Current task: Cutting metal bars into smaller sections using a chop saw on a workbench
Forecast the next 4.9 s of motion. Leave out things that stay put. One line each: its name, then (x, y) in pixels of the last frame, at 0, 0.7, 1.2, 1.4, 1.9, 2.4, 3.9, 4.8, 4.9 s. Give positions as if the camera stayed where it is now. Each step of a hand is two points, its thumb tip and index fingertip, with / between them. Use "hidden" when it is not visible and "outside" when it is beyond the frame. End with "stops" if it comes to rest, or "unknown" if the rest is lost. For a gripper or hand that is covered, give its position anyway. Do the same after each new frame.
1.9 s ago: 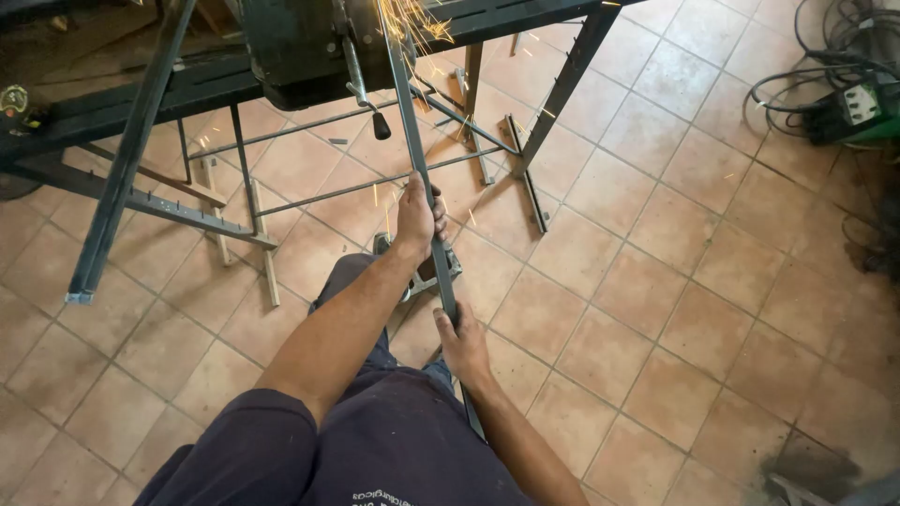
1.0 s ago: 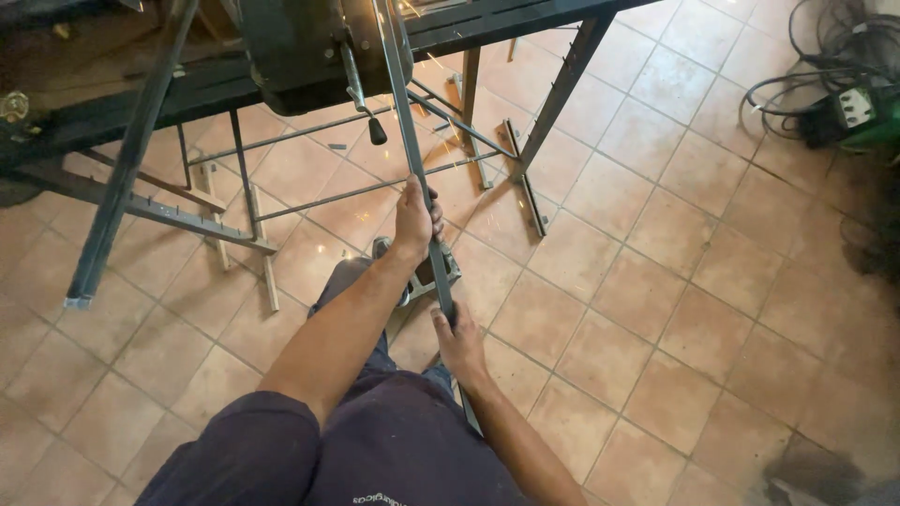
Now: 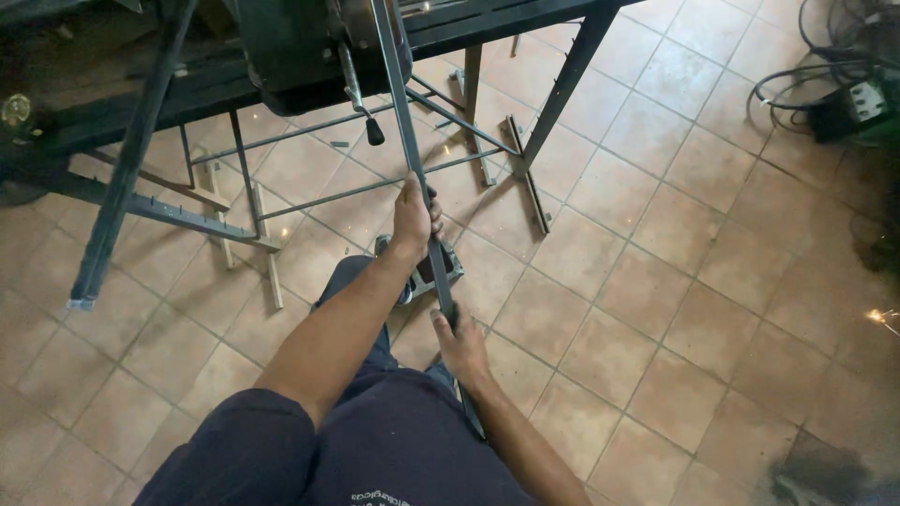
left hand: (412, 174)/(434, 194) (411, 173)/(432, 192) (410, 171)/(433, 189) (410, 170)/(433, 190) (409, 171)/(432, 191) (412, 173)/(441, 193) (413, 199)/(446, 231) (405, 165)/(438, 195) (403, 165)/(437, 194)
right hand: (432, 313)/(442, 307) (432, 307)/(441, 302) (434, 312)/(441, 308) (433, 312)/(442, 302) (436, 312)/(443, 305) (437, 311)/(449, 306) (453, 339)/(461, 336) (437, 320)/(446, 327) (436, 320)/(446, 325)

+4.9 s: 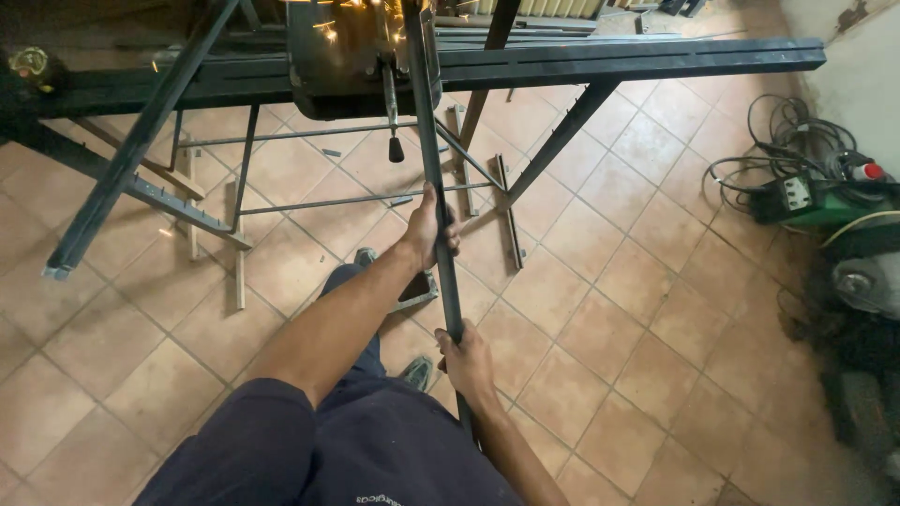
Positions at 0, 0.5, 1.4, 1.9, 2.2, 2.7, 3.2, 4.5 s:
long dark metal bar: (443, 236) (444, 247) (415, 232) (433, 245) stops
left hand: (426, 183)/(453, 215) (429, 183)/(456, 218) (409, 176)/(423, 212) (422, 196)/(438, 227) (421, 186)/(439, 216) (421, 189)/(437, 219) (428, 186)/(435, 217) (410, 166)/(438, 192)
right hand: (436, 333)/(444, 339) (433, 337)/(440, 346) (395, 324)/(403, 336) (430, 340)/(436, 348) (432, 333)/(438, 349) (425, 330)/(430, 348) (423, 329)/(423, 346) (424, 339)/(430, 345)

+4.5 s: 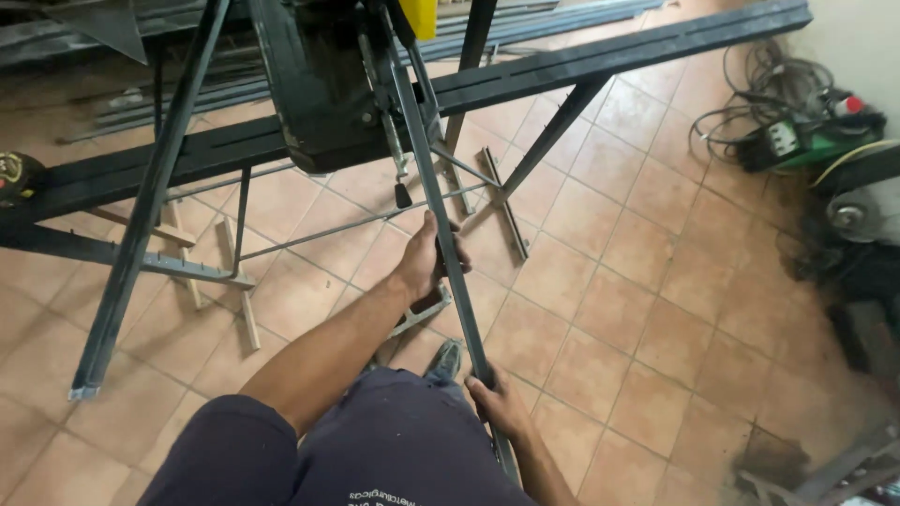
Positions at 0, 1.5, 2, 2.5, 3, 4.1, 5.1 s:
long dark metal bar: (457, 284) (470, 273) (471, 271) (474, 272) (473, 267) (481, 279) (567, 267)
left hand: (428, 210)/(458, 231) (449, 199)/(474, 225) (449, 198)/(476, 224) (449, 199)/(476, 223) (449, 195)/(475, 220) (454, 206)/(489, 233) (491, 149)/(506, 171)
right hand: (467, 378)/(474, 383) (480, 366)/(475, 361) (481, 365)/(477, 364) (486, 366)/(479, 357) (488, 363)/(480, 360) (492, 372)/(493, 363) (612, 364)/(634, 318)

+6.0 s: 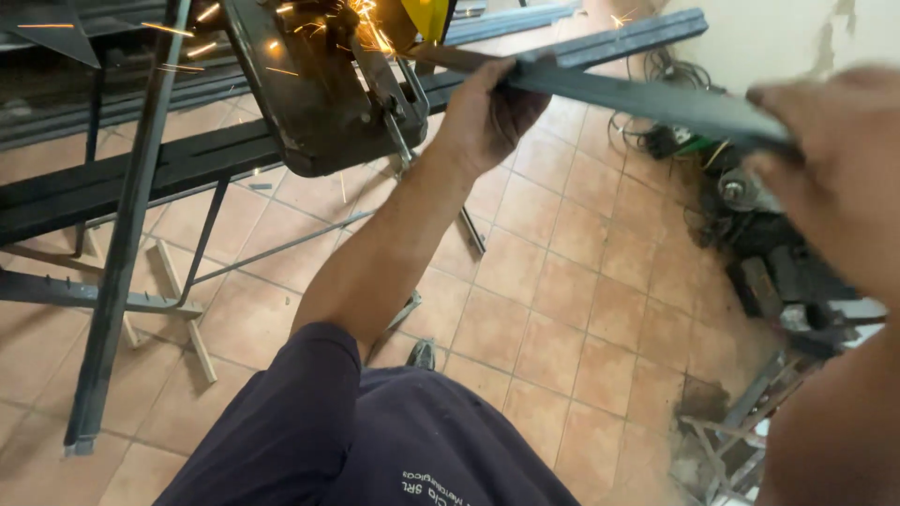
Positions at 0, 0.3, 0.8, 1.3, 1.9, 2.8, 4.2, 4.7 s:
long dark metal bar: (703, 112) (628, 277) (541, 300) (517, 296) (469, 256) (486, 257) (527, 305) (484, 259)
left hand: (514, 62)/(530, 56) (561, 205)/(572, 211) (563, 268)/(567, 298) (526, 247)/(538, 272) (440, 159)/(463, 185) (446, 146)/(467, 173) (565, 269)/(565, 286) (441, 161)/(481, 170)
right hand: (751, 160)/(750, 98) (691, 407)/(709, 325) (531, 389)/(533, 391) (514, 380)/(517, 389) (486, 345)/(491, 356) (504, 337)/(509, 349) (522, 393)/(532, 395) (505, 365)/(499, 352)

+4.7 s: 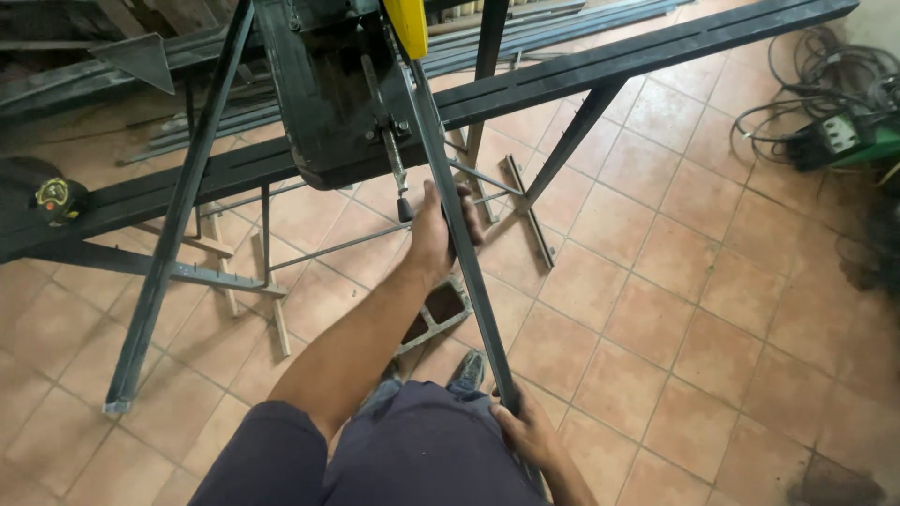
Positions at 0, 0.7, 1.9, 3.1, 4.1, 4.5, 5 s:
long dark metal bar: (475, 288) (471, 281) (475, 280) (475, 269) (708, 381) (770, 240) (506, 314)
left hand: (427, 181)/(470, 193) (425, 153)/(459, 171) (427, 150)/(459, 168) (425, 145)/(456, 163) (577, 363)/(561, 348) (552, 286)/(555, 261) (488, 225)/(518, 243)
right hand: (494, 406)/(493, 389) (481, 390)/(481, 382) (486, 390)/(483, 366) (485, 375)/(485, 366) (795, 405)/(890, 424) (614, 316)/(601, 321) (504, 387)/(501, 391)

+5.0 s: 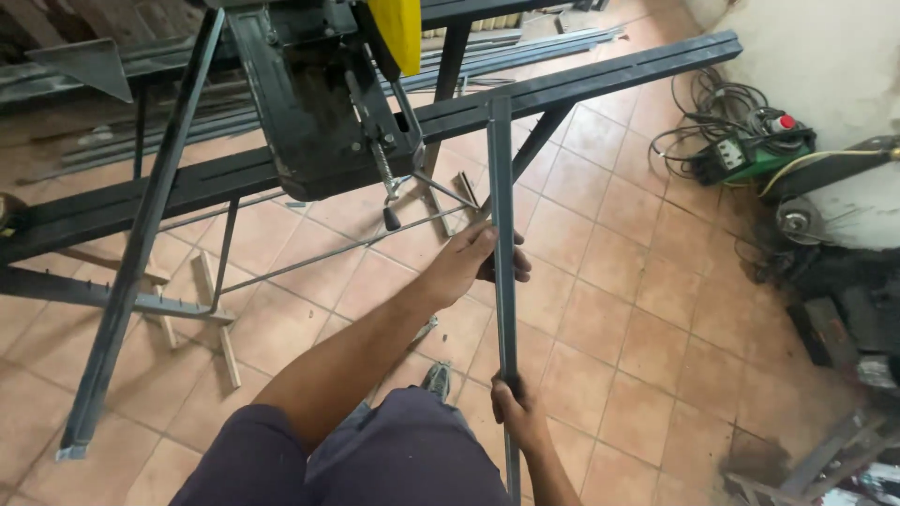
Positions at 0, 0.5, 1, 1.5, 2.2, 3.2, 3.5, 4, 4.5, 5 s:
long dark metal bar: (505, 309) (473, 289) (464, 262) (458, 260) (464, 268) (540, 185) (517, 156) (511, 163) (546, 308) (492, 313)
left hand: (497, 226)/(519, 242) (443, 169)/(460, 183) (426, 146)/(449, 162) (418, 145)/(442, 161) (429, 162)/(451, 183) (418, 114)/(464, 122) (409, 93)/(451, 111) (411, 95)/(451, 107) (480, 242)/(491, 242) (483, 321)/(471, 318)
right hand: (499, 381)/(496, 385) (485, 333)/(467, 338) (474, 305)/(465, 313) (467, 303)/(459, 309) (468, 334)/(471, 330) (617, 258)/(642, 209) (573, 220)/(612, 180) (514, 216)/(557, 148) (608, 435)/(635, 377) (538, 377)/(543, 372)

